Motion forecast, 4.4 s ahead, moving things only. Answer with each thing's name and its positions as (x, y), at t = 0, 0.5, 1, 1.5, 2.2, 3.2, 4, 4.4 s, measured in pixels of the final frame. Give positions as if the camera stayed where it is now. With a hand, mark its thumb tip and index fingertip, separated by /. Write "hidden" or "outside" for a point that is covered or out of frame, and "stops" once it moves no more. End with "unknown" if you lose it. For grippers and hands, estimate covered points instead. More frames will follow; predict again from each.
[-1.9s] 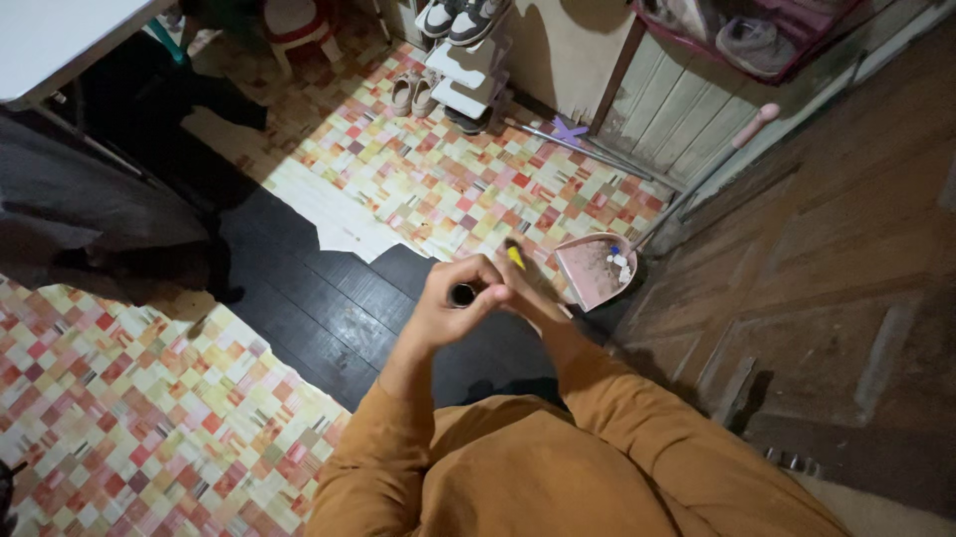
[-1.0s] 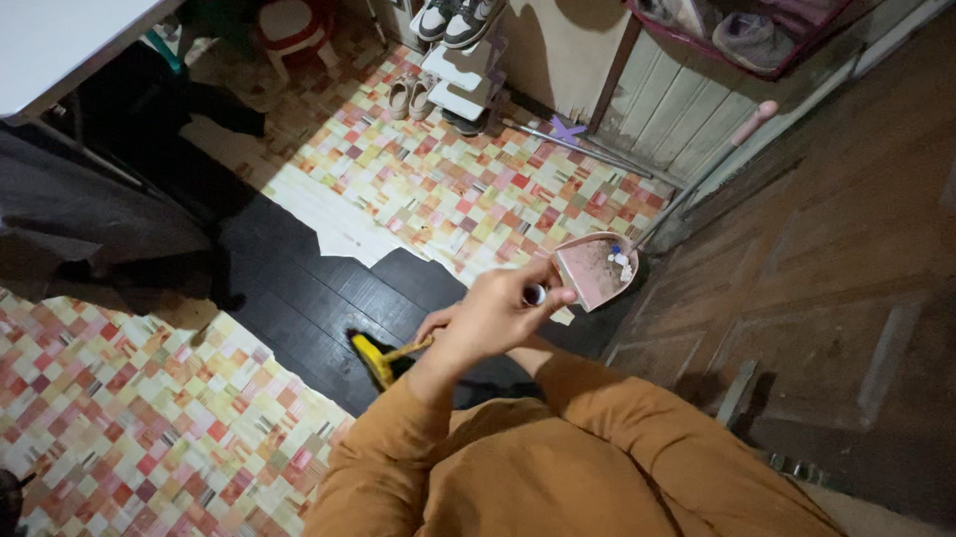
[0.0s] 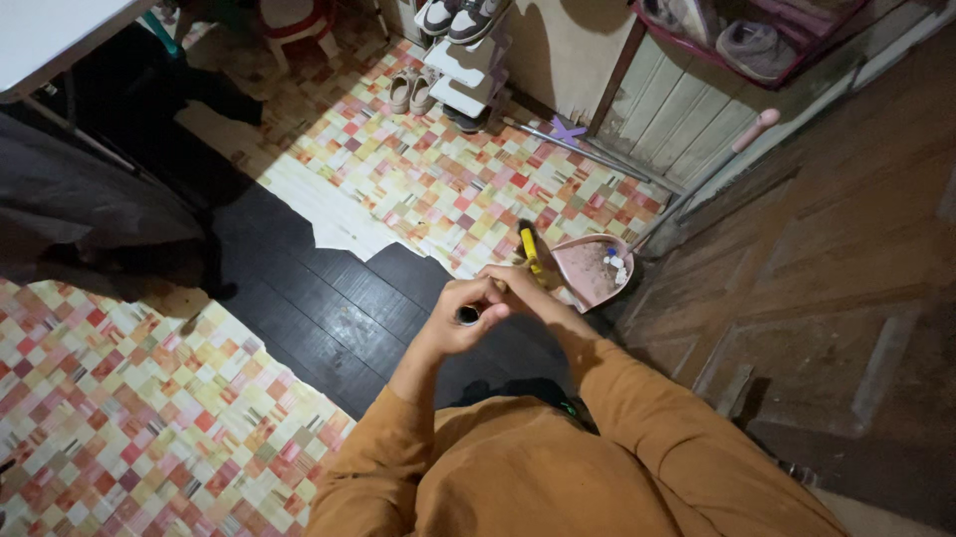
yellow broom with patterned handle: (500, 285) (445, 282) (439, 332) (503, 280) (483, 297) (474, 304) (485, 294) (479, 318)
left hand: (506, 309)/(493, 310) (440, 260)/(437, 273) (578, 297)/(562, 292) (536, 298)/(523, 300) (505, 342)/(491, 341) (522, 297)/(514, 294) (463, 293)/(459, 299) (467, 337)/(457, 337)
right hand: (488, 298)/(482, 287) (418, 273)/(418, 280) (447, 322)/(434, 326) (481, 283)/(475, 283) (455, 299)/(452, 291) (461, 303)/(455, 299) (468, 296)/(472, 293) (466, 329)/(456, 306)

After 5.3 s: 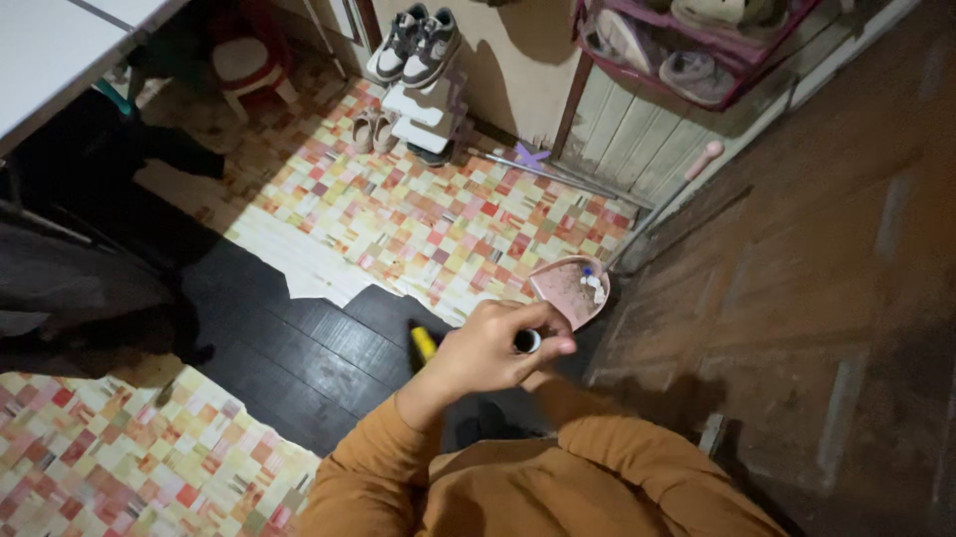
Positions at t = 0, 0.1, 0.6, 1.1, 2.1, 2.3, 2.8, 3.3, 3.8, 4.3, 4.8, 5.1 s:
yellow broom with patterned handle: (471, 345) (474, 328) (438, 317) (321, 348) (460, 317) (476, 326) (465, 316) (484, 323) (434, 242) (365, 204) (273, 163) (227, 180)
pink long-handled dustpan: (574, 288) (574, 288) (574, 288) (574, 288) (574, 288) (574, 288) (574, 288) (574, 288) (574, 288) (574, 288) (555, 258) (552, 254)
left hand: (571, 349)/(562, 335) (546, 341)/(538, 332) (421, 334)/(423, 334) (348, 337)/(346, 337) (464, 331)/(464, 328) (475, 342)/(475, 343) (450, 327)/(454, 329) (536, 315)/(534, 312) (447, 239)/(449, 228) (366, 199)/(366, 194) (275, 152)/(277, 156) (194, 161)/(205, 173)
right hand: (467, 373)/(460, 359) (466, 357)/(461, 344) (434, 334)/(437, 323) (314, 354)/(316, 355) (441, 342)/(437, 336) (464, 339)/(463, 329) (442, 329)/(434, 318) (461, 304)/(454, 295) (480, 275)/(475, 243) (650, 147)/(677, 140) (663, 124)/(694, 113) (639, 117)/(648, 108)

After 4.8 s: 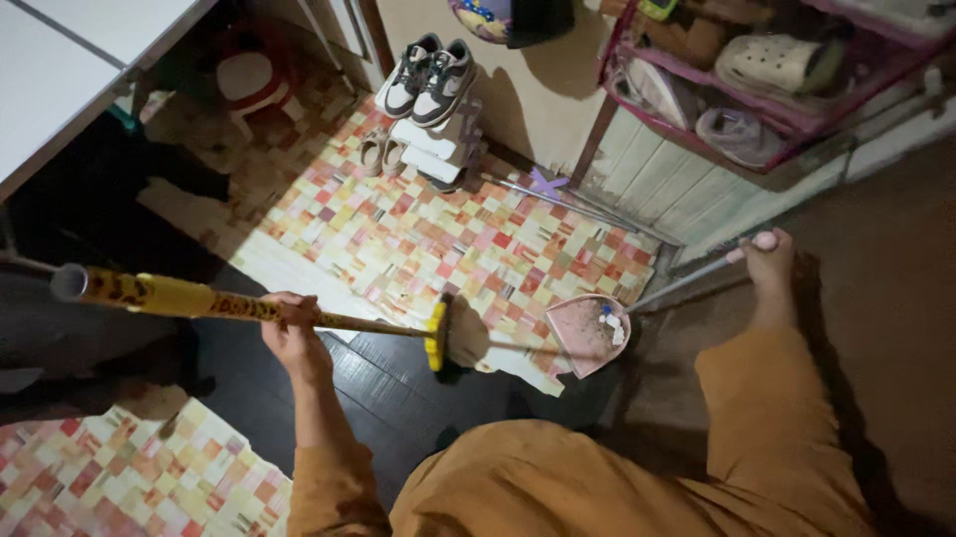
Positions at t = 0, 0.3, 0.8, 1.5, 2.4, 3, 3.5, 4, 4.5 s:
yellow broom with patterned handle: (291, 313) (239, 350) (5, 371) outside (25, 415) (223, 326) (399, 359) (355, 332) (269, 333)
pink long-handled dustpan: (592, 331) (588, 327) (479, 282) (287, 306) (309, 326) stops
left hand: (293, 302)/(295, 302) (200, 342)/(215, 339) outside outside (35, 416)/(71, 398) (227, 342)/(212, 338) (380, 370)/(388, 360) (296, 320)/(299, 335) (245, 358)/(227, 353)
right hand: (734, 228)/(771, 215) (705, 215)/(716, 205) (480, 174)/(485, 155) (234, 222)/(219, 221) (220, 265)/(189, 254) (299, 350)/(289, 326) (413, 365)/(406, 356) (365, 335)/(367, 324) (288, 332)/(296, 311)

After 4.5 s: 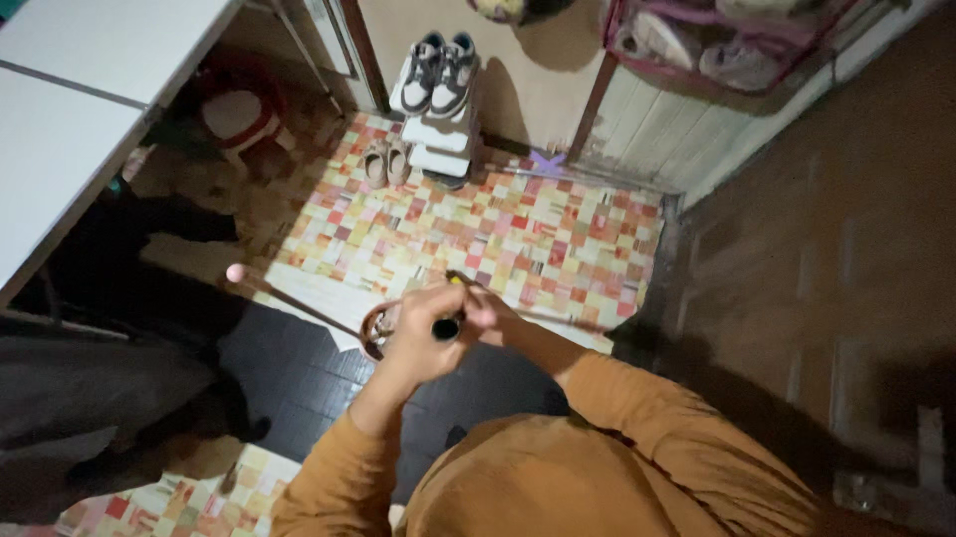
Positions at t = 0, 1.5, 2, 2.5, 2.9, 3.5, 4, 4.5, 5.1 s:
yellow broom with patterned handle: (451, 310) (490, 302) (563, 321) (518, 298) (517, 283) (568, 301) (522, 297) (499, 307) (564, 296)
left hand: (490, 315)/(470, 316) (545, 304)/(521, 299) (544, 319)/(541, 333) (542, 244)/(522, 269) (593, 266)/(562, 278) (553, 291)/(556, 301) (514, 270)/(509, 289) (569, 320)/(554, 320) (543, 296)/(545, 308)
right hand: (437, 318)/(435, 298) (495, 262)/(488, 264) (541, 314)/(536, 316) (501, 291)/(499, 279) (574, 260)/(536, 266) (550, 298)/(552, 298) (530, 309)/(508, 299) (496, 298)/(482, 286) (551, 298)/(555, 300)

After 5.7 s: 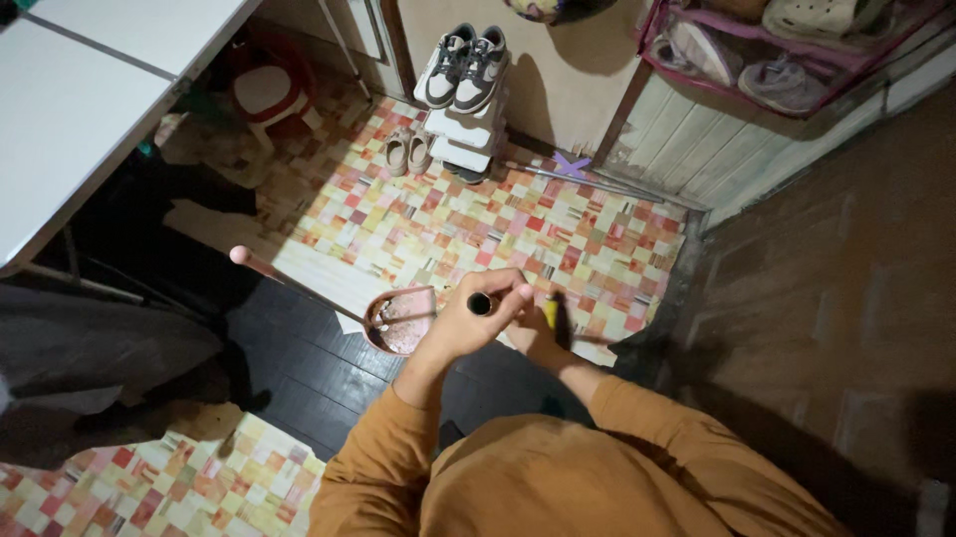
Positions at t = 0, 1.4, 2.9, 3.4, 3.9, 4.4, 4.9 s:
yellow broom with patterned handle: (512, 309) (520, 321) (553, 311) (513, 294) (509, 266) (573, 314) (516, 300)
left hand: (530, 293)/(525, 311) (512, 310)/(513, 324) (536, 298)/(541, 309) (526, 268)/(525, 286) (548, 279)/(540, 286) (561, 310)/(561, 322) (523, 279)/(524, 292)
right hand: (498, 311)/(496, 296) (517, 309)/(508, 311) (541, 306)/(545, 306) (492, 305)/(488, 296) (500, 263)/(492, 259) (553, 308)/(554, 314) (499, 307)/(497, 299)

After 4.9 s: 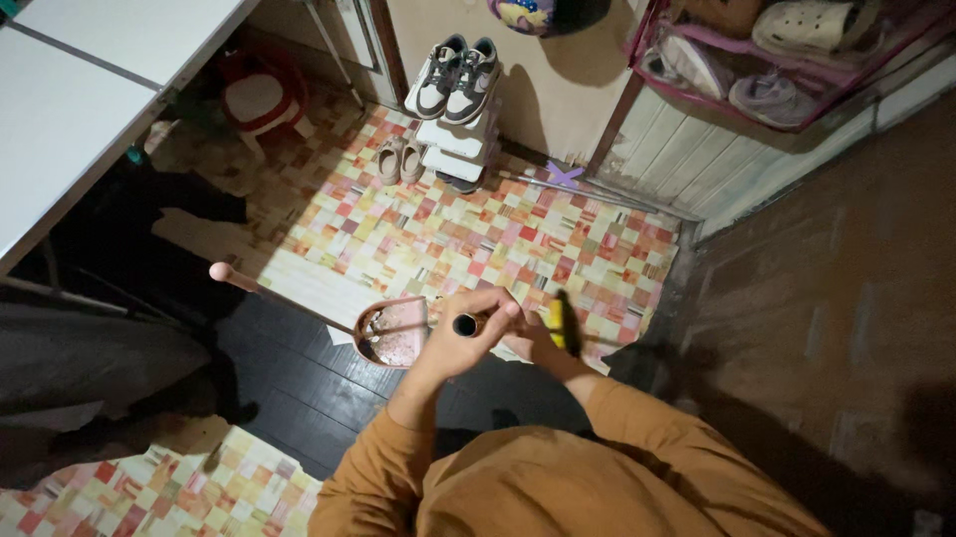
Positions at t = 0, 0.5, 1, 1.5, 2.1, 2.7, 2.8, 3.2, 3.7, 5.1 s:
yellow broom with patterned handle: (508, 325) (504, 316) (560, 342) (508, 316) (516, 309) (560, 325) (553, 325) (511, 324) (512, 331) (487, 313)
left hand: (514, 310)/(515, 323) (517, 340)/(510, 343) (547, 332)/(549, 345) (538, 281)/(534, 295) (547, 314)/(542, 326) (545, 325)/(548, 337) (540, 323)/(544, 336) (519, 311)/(519, 321) (563, 363)/(549, 366) (544, 324)/(539, 327)
right hand: (492, 328)/(489, 320) (498, 315)/(501, 328) (544, 332)/(542, 335) (486, 303)/(488, 291) (508, 296)/(496, 298) (548, 315)/(550, 318) (544, 319)/(543, 323) (498, 327)/(490, 321) (474, 324)/(470, 320) (469, 314)/(465, 309)

